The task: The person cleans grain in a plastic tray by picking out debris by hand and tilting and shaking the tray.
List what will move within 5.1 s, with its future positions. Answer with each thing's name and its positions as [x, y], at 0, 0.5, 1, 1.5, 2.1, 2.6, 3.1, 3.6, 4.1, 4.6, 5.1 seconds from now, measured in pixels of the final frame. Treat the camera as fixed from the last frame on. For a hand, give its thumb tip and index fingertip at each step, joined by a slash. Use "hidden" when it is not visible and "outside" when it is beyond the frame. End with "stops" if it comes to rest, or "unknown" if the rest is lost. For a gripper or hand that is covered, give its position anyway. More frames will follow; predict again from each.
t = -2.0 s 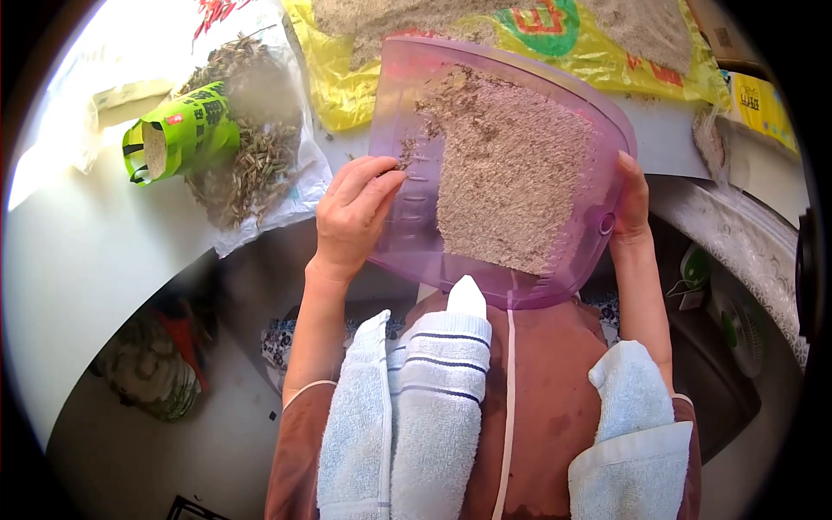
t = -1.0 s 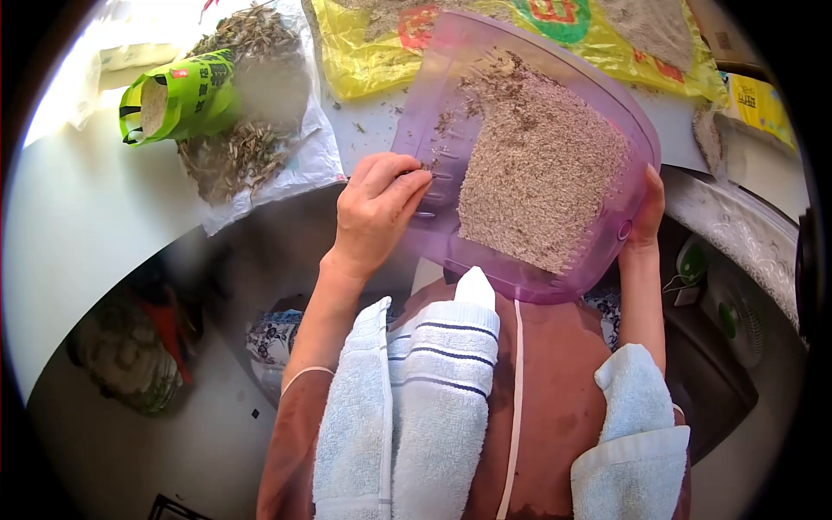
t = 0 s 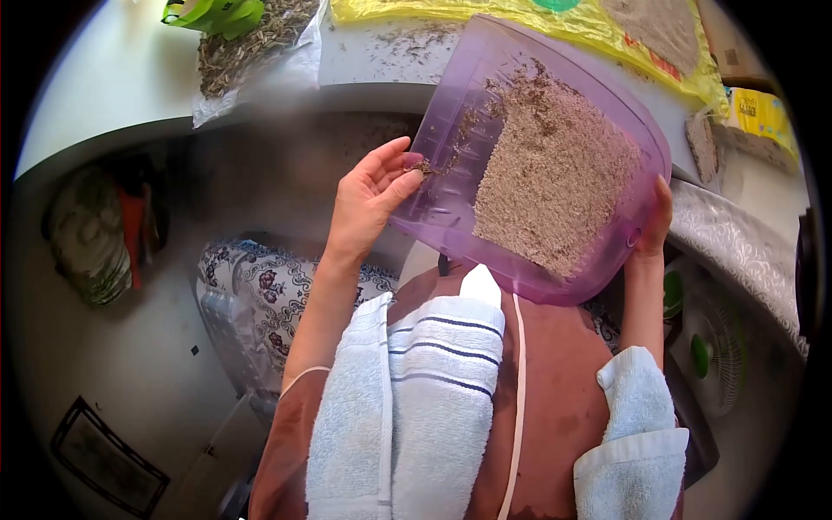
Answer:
purple plastic tray of grain: [536, 165] [535, 171] [537, 174] [538, 177] [531, 172] [505, 148] [512, 128] [535, 133] [520, 194] [541, 266] [570, 321]
left hand: [416, 171]/[405, 139] [396, 161]/[378, 131] [419, 158]/[407, 129] [459, 132]/[442, 100] [399, 173]/[386, 139] [410, 141]/[422, 118] [381, 93]/[407, 64] [407, 79]/[409, 41] [425, 128]/[437, 94] [462, 197]/[481, 161] [466, 249]/[484, 200]
right hand: [660, 178]/[626, 149] [656, 195]/[629, 164] [660, 203]/[627, 168] [660, 202]/[628, 163] [651, 209]/[622, 168] [620, 180]/[600, 131] [594, 202]/[604, 135] [608, 218]/[621, 153] [579, 265]/[596, 209] [576, 324]/[600, 272] [572, 390]/[616, 363]

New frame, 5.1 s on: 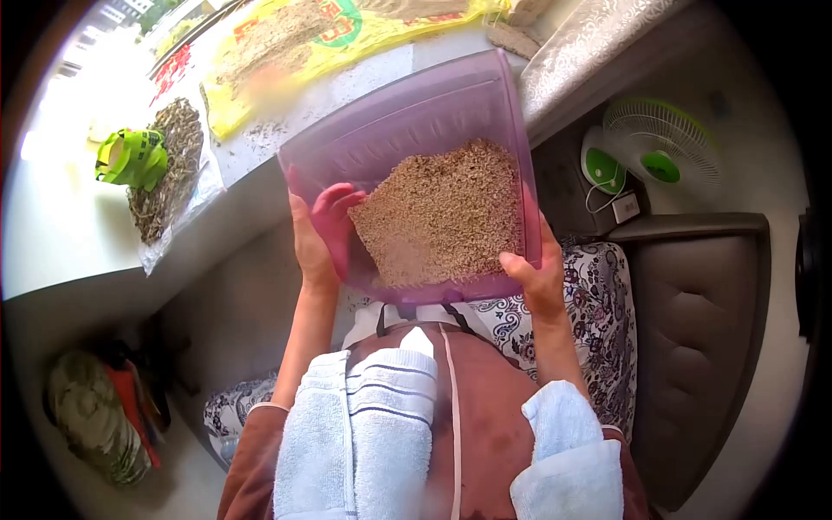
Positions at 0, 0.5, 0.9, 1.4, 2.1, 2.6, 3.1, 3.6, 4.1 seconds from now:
purple plastic tray of grain: [422, 188] [408, 227] [407, 232] [406, 248] [407, 248] [394, 250] [394, 252] [398, 255] [412, 258]
left hand: [294, 195]/[303, 169] [290, 188]/[301, 156] [292, 198]/[311, 166] [302, 203]/[312, 171] [303, 212]/[321, 186] [295, 220]/[309, 194] [293, 215]/[307, 187] [279, 222]/[290, 189] [280, 230]/[292, 195]
right hand: [506, 255]/[515, 189] [478, 295]/[500, 246] [474, 321]/[503, 258] [479, 309]/[492, 261] [479, 316]/[499, 259] [467, 313]/[483, 265] [497, 313]/[486, 267] [499, 319]/[494, 272] [514, 340]/[509, 285]

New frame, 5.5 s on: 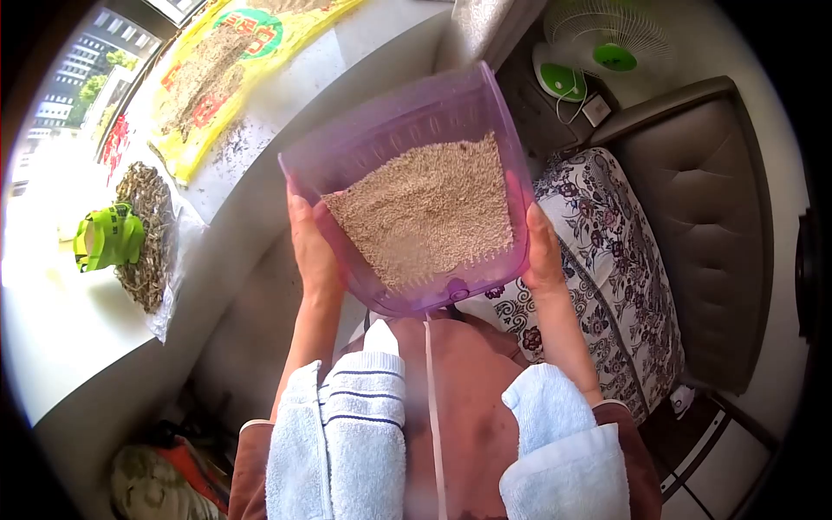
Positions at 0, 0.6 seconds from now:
purple plastic tray of grain: [411, 195] [413, 178]
left hand: [293, 199]/[294, 171] [275, 207]/[279, 176]
right hand: [537, 204]/[505, 179] [544, 220]/[516, 180]

